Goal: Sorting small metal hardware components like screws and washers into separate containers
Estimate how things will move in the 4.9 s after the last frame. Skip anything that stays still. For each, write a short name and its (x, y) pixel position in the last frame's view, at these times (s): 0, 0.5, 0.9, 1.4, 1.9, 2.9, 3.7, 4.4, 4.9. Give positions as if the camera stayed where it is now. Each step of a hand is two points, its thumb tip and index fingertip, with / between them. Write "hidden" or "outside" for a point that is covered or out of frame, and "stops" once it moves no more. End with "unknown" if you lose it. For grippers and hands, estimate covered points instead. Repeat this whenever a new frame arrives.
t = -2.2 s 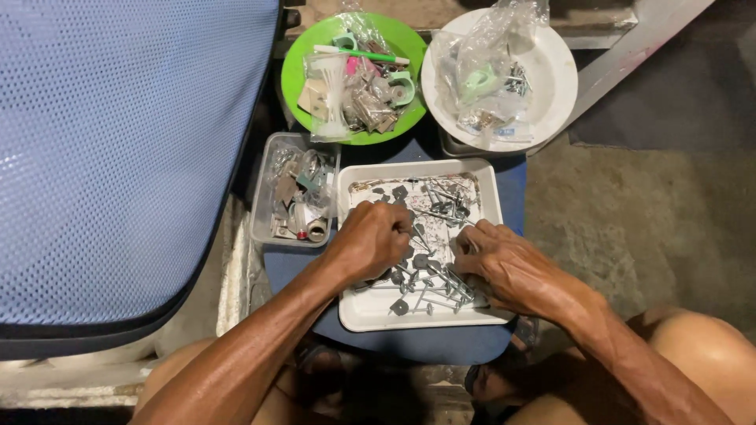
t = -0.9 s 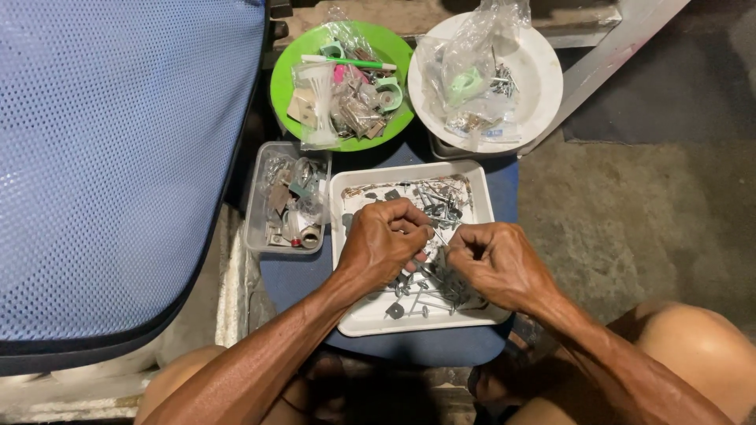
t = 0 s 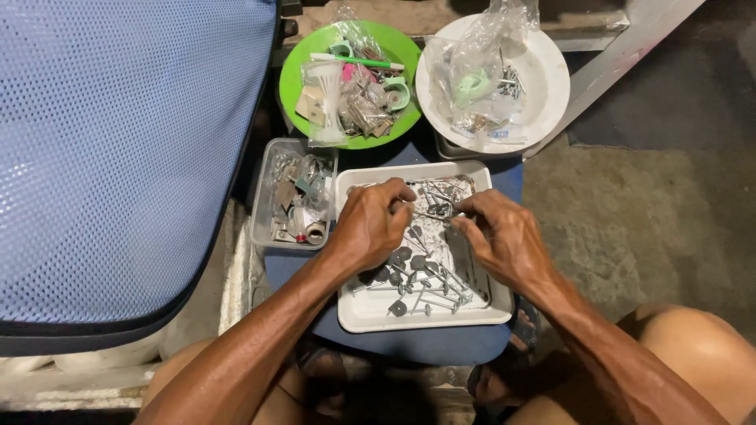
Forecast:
silver roofing nail: hidden (418, 239) (425, 226) (420, 243) (440, 247) hidden hidden hidden hidden
black rubber washer: hidden (394, 211) (406, 207) (411, 221) (438, 247) hidden hidden hidden hidden
silver roofing nail: hidden hidden hidden hidden hidden (455, 279) (439, 261) (434, 250) (444, 251)
black rubber washer: hidden hidden hidden hidden hidden hidden (415, 244) (432, 236) (441, 250)
left hand: (406, 213)/(417, 210) (387, 238)/(395, 236) (392, 213)/(397, 205) (399, 223)/(403, 219) (431, 253)/(435, 246) (397, 265)/(401, 258) (413, 246)/(413, 240) (430, 237)/(431, 235) (434, 255)/(443, 247)
right hand: (455, 224)/(458, 213) (434, 268)/(424, 259) (445, 243)/(431, 232) (440, 248)/(427, 240) (445, 253)/(435, 236) (469, 284)/(469, 272) (449, 269)/(440, 256) (444, 258)/(436, 254) (453, 259)/(445, 247)

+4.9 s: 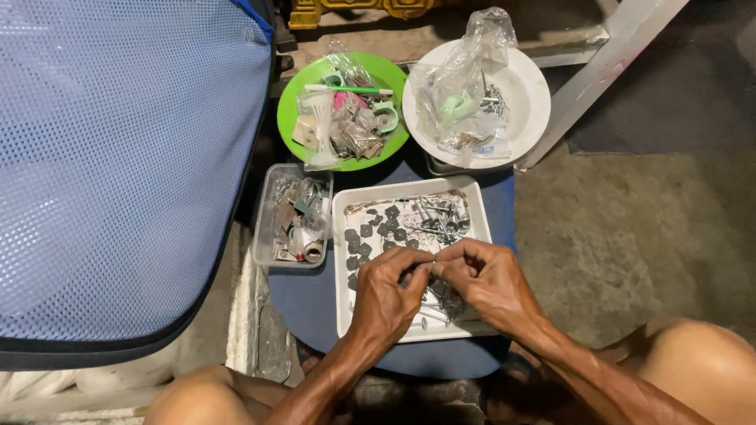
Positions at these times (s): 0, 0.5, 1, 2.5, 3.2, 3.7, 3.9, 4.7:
silver roofing nail: hidden hidden hidden (437, 263) (426, 269) (430, 249) (428, 253) (452, 234)
black rubber washer: hidden hidden hidden (429, 252) (416, 256) (423, 235) (424, 245) (450, 236)
left hand: (424, 268)/(433, 261) (427, 262)/(435, 255) (408, 280)/(415, 270) (422, 263)/(430, 260) (411, 261)/(410, 256) (414, 246)/(420, 237) (418, 249)/(425, 240) (410, 259)/(418, 250)
right hand: (443, 272)/(436, 260) (442, 262)/(441, 247) (459, 289)/(447, 285) (447, 274)/(453, 280) (439, 266)/(434, 270) (435, 262)/(426, 233) (434, 262)/(420, 233) (458, 237)/(457, 210)

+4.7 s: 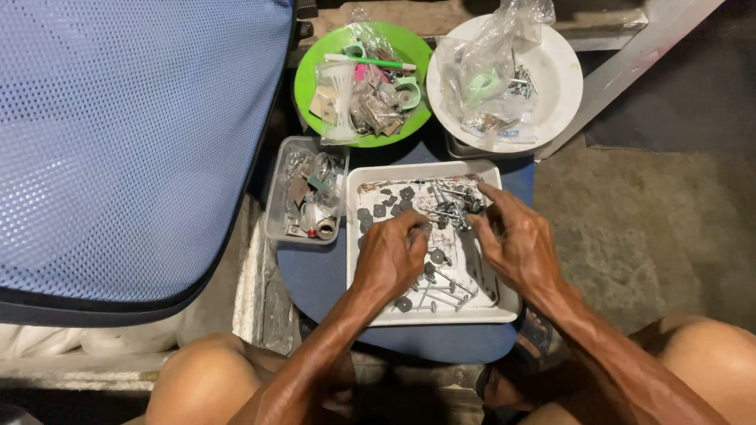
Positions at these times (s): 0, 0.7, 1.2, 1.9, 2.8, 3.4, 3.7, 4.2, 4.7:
silver roofing nail: hidden (468, 249) (451, 245) (446, 232) hidden hidden hidden hidden hidden
black rubber washer: hidden (431, 241) (437, 234) (443, 223) hidden hidden hidden hidden hidden
silver roofing nail: hidden hidden hidden hidden (436, 274) (441, 251) (432, 250) (436, 251) (451, 243)
black rubber washer: hidden hidden hidden hidden hidden (421, 231) (419, 233) (424, 236) (447, 242)
left hand: (424, 241)/(431, 232) (429, 247)/(430, 244) (428, 244)/(433, 238) (434, 232)/(443, 226) (391, 262)/(398, 258) (412, 237)/(420, 230) (411, 237)/(416, 232) (417, 240)/(422, 234) (438, 246)/(443, 240)
right hand: (473, 221)/(475, 192) (478, 266)/(477, 252) (460, 256)/(468, 259) (443, 249)/(448, 226) (463, 287)/(442, 287) (464, 275)/(451, 268) (454, 262)/(439, 260) (452, 260)/(440, 254) (458, 257)/(451, 228)

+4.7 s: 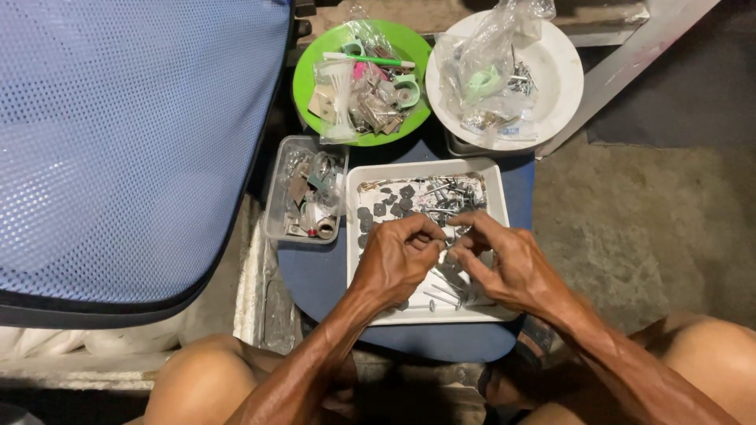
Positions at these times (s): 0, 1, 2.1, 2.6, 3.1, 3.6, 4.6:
silver roofing nail: hidden (441, 277) (444, 235) (462, 225) hidden hidden hidden
black rubber washer: hidden hidden (441, 227) (459, 222) hidden hidden hidden
silver roofing nail: hidden (441, 293) (441, 293) (441, 293) (440, 284) (450, 247) (445, 235)
left hand: (437, 245)/(442, 239) (402, 264)/(401, 262) (427, 241)/(439, 232) (401, 235)/(410, 229) (387, 250)/(393, 245) (422, 237)/(433, 226) (435, 230)/(437, 235)
right hand: (458, 256)/(450, 227) (454, 279)/(459, 284) (452, 250)/(449, 219) (468, 228)/(471, 228) (447, 298)/(458, 300) (456, 261)/(464, 267) (446, 249)/(441, 212)

